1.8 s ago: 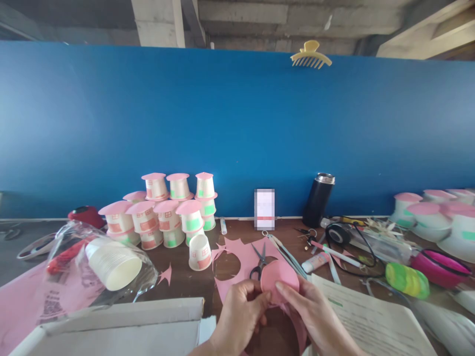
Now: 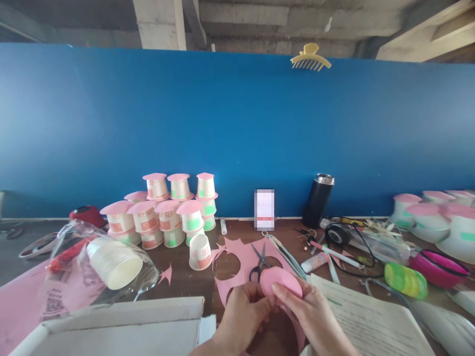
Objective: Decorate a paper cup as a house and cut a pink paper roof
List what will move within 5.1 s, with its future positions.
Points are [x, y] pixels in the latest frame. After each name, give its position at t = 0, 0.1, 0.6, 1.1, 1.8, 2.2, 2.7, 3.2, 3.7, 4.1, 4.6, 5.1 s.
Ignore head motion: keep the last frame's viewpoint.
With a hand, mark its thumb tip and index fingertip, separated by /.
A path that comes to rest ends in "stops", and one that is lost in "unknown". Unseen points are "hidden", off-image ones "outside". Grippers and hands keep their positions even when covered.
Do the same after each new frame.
pink paper cone roof: [281, 283] [280, 281] [282, 275] [277, 275] [279, 282] [279, 282] [279, 274] [274, 271] [277, 276] [280, 279] [274, 274] [274, 274]
left hand: [276, 291]/[274, 304] [274, 289]/[273, 303] [275, 294]/[274, 298] [272, 287]/[270, 301] [273, 288]/[270, 301] [274, 289]/[271, 302] [274, 289]/[273, 300] [271, 283]/[265, 298] [270, 285]/[265, 298] [273, 288]/[267, 301] [269, 285]/[265, 298] [270, 284]/[264, 297]
right hand: [272, 282]/[272, 290] [271, 282]/[273, 294] [272, 280]/[271, 288] [269, 284]/[268, 293] [272, 285]/[268, 281] [271, 285]/[268, 285] [271, 283]/[268, 282] [271, 285]/[266, 284] [273, 284]/[267, 285] [277, 277]/[276, 286] [282, 272]/[276, 287] [271, 284]/[267, 288]

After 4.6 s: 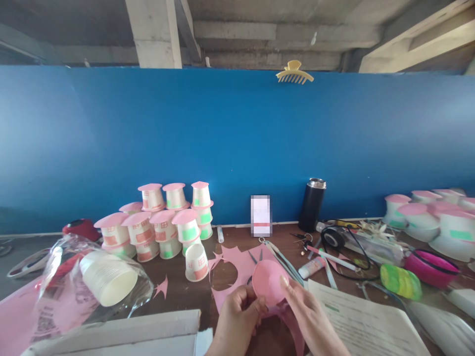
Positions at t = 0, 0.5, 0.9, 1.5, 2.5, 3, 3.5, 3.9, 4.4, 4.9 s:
pink paper cone roof: [270, 282] [270, 281] [258, 270] [262, 274] [233, 272] stops
white paper cup with red decorations: [196, 262] [196, 262] [196, 262] [196, 262] [196, 262] [196, 260] [198, 258] [284, 325] [263, 302] [271, 311]
pink and white glue stick: [312, 267] [312, 267] [312, 267] [312, 267] [312, 267] [305, 272] [318, 256] [319, 254] [311, 262] [313, 279]
left hand: [266, 293]/[262, 307] [266, 292]/[261, 306] [255, 282]/[254, 300] [260, 287]/[257, 304] [208, 256]/[195, 243] [210, 255]/[182, 246] [204, 256]/[194, 254] [292, 347]/[279, 303] [264, 321]/[259, 284] [270, 328]/[267, 296]
right hand: [277, 279]/[272, 295] [267, 292]/[264, 296] [276, 292]/[282, 293] [269, 303]/[265, 299] [311, 256]/[310, 249] [303, 261]/[303, 262] [309, 257]/[314, 251] [317, 265]/[321, 245] [306, 272]/[314, 246] [300, 287]/[297, 277]

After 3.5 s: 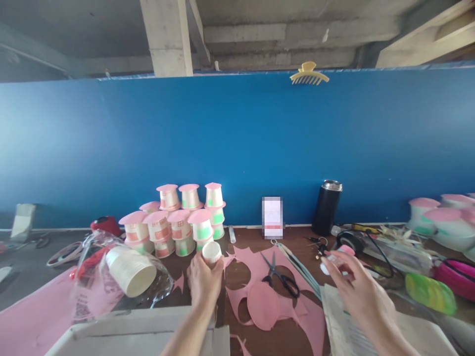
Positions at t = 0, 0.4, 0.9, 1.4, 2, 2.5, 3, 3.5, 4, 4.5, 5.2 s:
white paper cup with red decorations: [212, 257] [301, 329] [277, 304] [285, 314] [287, 313] [287, 315] [286, 315] [287, 315] [284, 309] [286, 312] [287, 314]
pink and white glue stick: [336, 260] [339, 258] [333, 264] [338, 281] [320, 287] [318, 284] [320, 283] [316, 301] [307, 306] [305, 298] [291, 298]
left hand: [217, 256]/[208, 253] [310, 351]/[294, 306] [279, 323]/[273, 286] [286, 331]/[282, 298] [291, 341]/[282, 300] [290, 338]/[280, 298] [291, 340]/[281, 298] [291, 336]/[283, 301] [290, 331]/[281, 300] [292, 335]/[283, 301] [296, 338]/[286, 301]
right hand: [325, 261]/[330, 256] [334, 269]/[339, 249] [323, 276]/[331, 250] [319, 290]/[314, 280] [305, 294]/[307, 292] [305, 290]/[304, 292] [309, 288]/[307, 287] [306, 312]/[312, 322] [298, 313]/[305, 315] [301, 308]/[295, 293] [293, 309]/[286, 293]

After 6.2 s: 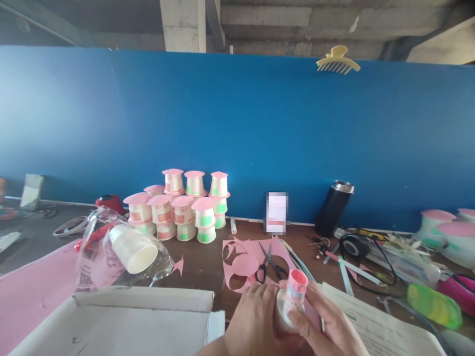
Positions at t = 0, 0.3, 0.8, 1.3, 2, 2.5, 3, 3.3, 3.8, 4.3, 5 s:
pink and white glue stick: [295, 293] [308, 290] [301, 293] [297, 293] [295, 288] [301, 286] [301, 289] [292, 286] [306, 280] [286, 285] [294, 282]
left hand: [298, 336]/[286, 297] [299, 341]/[284, 300] [301, 341]/[285, 300] [303, 347]/[284, 297] [303, 349]/[284, 301] [303, 345]/[286, 290] [303, 346]/[285, 293] [304, 347]/[289, 291] [306, 352]/[285, 305] [305, 346]/[291, 297] [304, 351]/[287, 304]
right hand: [290, 309]/[280, 284] [299, 305]/[288, 278] [294, 306]/[288, 283] [291, 304]/[286, 285] [295, 298]/[286, 275] [293, 292]/[286, 276] [293, 299]/[288, 280] [288, 298]/[280, 280] [301, 296]/[293, 276] [289, 303]/[280, 275] [294, 297]/[287, 275]

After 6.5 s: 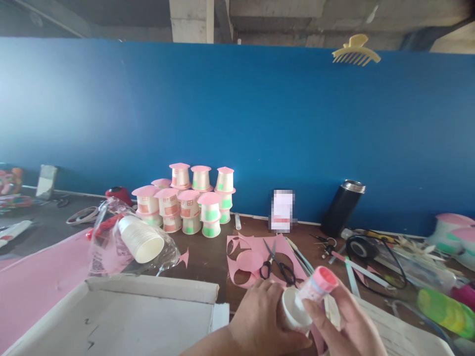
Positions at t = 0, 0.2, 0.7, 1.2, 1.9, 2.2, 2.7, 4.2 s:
pink and white glue stick: [315, 288] [318, 287] [310, 294] [308, 293] [311, 285] [342, 277] [334, 278] [328, 282]
left hand: [308, 346]/[289, 300] [307, 345]/[288, 300] [308, 346]/[290, 304] [305, 342]/[289, 303] [306, 342]/[290, 303] [304, 347]/[294, 302] [297, 344]/[296, 299] [294, 339]/[292, 296]
right hand: [309, 299]/[307, 282] [312, 297]/[311, 286] [306, 302]/[306, 298] [304, 302]/[303, 295] [307, 295]/[303, 279] [337, 283]/[330, 266] [325, 284]/[323, 273] [314, 281]/[312, 277]

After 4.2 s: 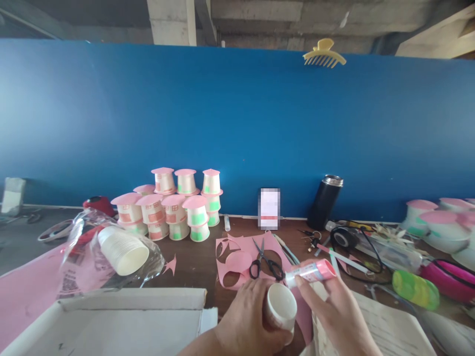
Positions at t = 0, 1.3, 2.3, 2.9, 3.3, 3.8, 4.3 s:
pink and white glue stick: [310, 274] [306, 279] [303, 277] [303, 280] [300, 283] [307, 273] [296, 287]
left hand: [281, 333]/[278, 291] [277, 320]/[275, 288] [277, 320]/[275, 287] stops
right hand: [296, 275]/[296, 271] [297, 277]/[297, 273] [293, 276]/[293, 272] [293, 279]/[293, 273] [289, 284]/[287, 273] [296, 274]/[295, 262] [288, 290]/[281, 267]

